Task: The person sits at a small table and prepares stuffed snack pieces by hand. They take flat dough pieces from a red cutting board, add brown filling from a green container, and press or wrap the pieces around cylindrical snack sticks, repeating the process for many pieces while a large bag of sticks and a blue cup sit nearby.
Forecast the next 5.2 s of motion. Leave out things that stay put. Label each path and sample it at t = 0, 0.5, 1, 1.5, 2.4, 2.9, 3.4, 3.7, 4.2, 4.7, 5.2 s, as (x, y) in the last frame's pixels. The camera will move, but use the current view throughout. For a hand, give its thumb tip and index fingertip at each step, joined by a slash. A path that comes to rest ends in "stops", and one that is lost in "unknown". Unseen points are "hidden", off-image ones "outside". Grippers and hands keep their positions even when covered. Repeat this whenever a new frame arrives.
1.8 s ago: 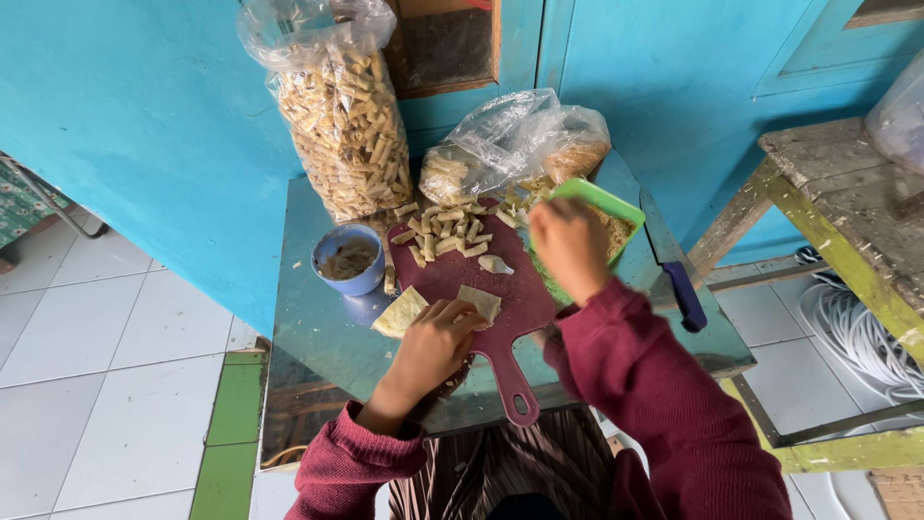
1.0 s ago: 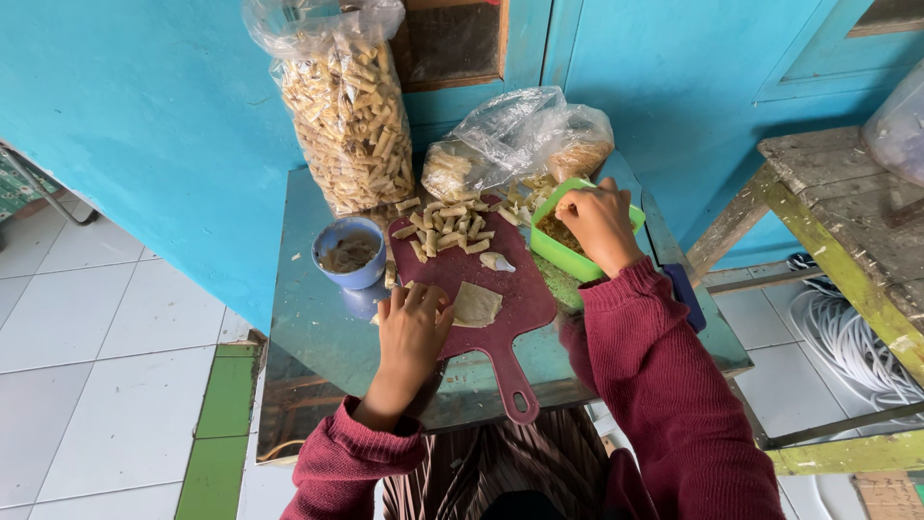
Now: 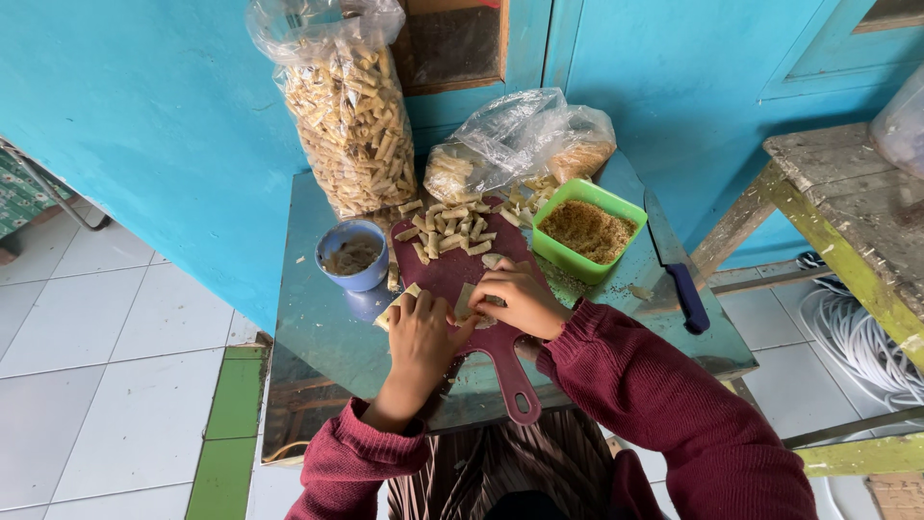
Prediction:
thin triangular dough wrapper: (471, 305) (475, 306) (476, 305) (475, 305) (473, 297) (476, 294) (475, 295) (476, 291) (474, 298) (472, 291) (469, 284)
left hand: (470, 322)/(445, 320) (466, 316)/(456, 313) (475, 313)/(469, 308) (480, 314)/(465, 300) (470, 324)/(474, 318) (481, 306)/(469, 300) (477, 310)/(471, 303) (476, 306)/(469, 304) (464, 311)/(467, 300) (466, 311)/(466, 304) (451, 302)/(460, 276)
right hand: (478, 313)/(477, 308) (481, 304)/(493, 297) (494, 297)/(501, 292) (486, 307)/(481, 305) (493, 323)/(488, 309) (487, 303)/(485, 298) (490, 310)/(491, 303) (488, 310)/(485, 302) (483, 304)/(484, 298) (484, 309)/(484, 300) (490, 305)/(481, 296)

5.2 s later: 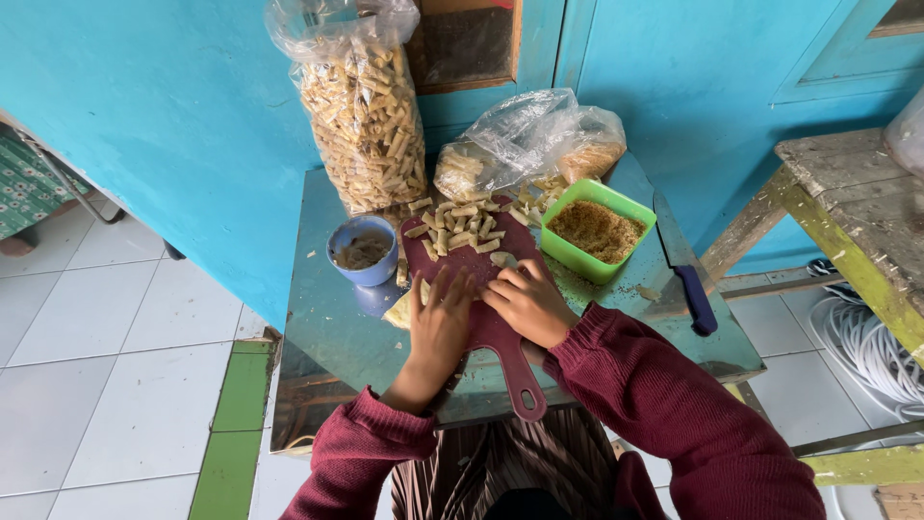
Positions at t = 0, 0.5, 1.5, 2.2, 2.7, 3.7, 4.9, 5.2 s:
thin triangular dough wrapper: hidden hidden (421, 307) (363, 269) (417, 281) (489, 312) stops
small plastic piping bag of white paste: (502, 259) (502, 259) (502, 259) (502, 259) (499, 263) (494, 280) stops
stack of triangular dough wrappers: (403, 308) (429, 307) (428, 309) (416, 308) (406, 307) stops
left hand: (458, 301)/(467, 274) (435, 312)/(431, 298) (429, 314)/(421, 299) (350, 266)/(349, 260) (403, 262)/(415, 269) (470, 309)/(466, 304) stops
right hand: (496, 305)/(487, 295) (477, 270)/(484, 265) (459, 310)/(438, 305) (458, 315)/(442, 314) (506, 268)/(516, 261) (508, 279)/(508, 272) (515, 304)/(502, 289) (516, 292)/(506, 282)

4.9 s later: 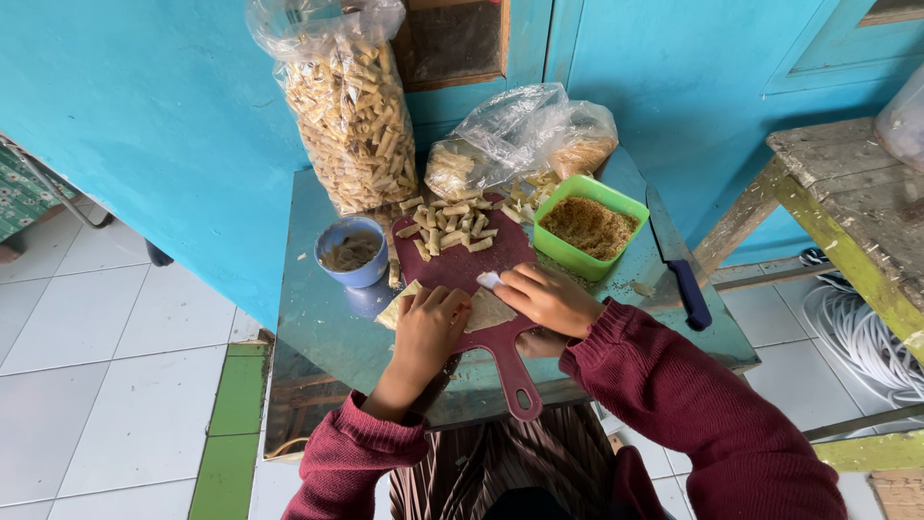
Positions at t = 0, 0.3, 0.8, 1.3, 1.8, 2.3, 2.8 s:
left hand: (468, 308)/(465, 303) (467, 308)/(464, 302) (467, 309)/(466, 306) (476, 316)/(465, 293) (472, 317)/(462, 290) (476, 325)/(461, 294) (485, 322)/(462, 295)
right hand: (510, 301)/(497, 286) (511, 289)/(501, 279) (512, 257)/(518, 257) (605, 239)/(617, 243) (577, 223)/(580, 223) (487, 303)/(491, 300) (483, 316)/(482, 312)

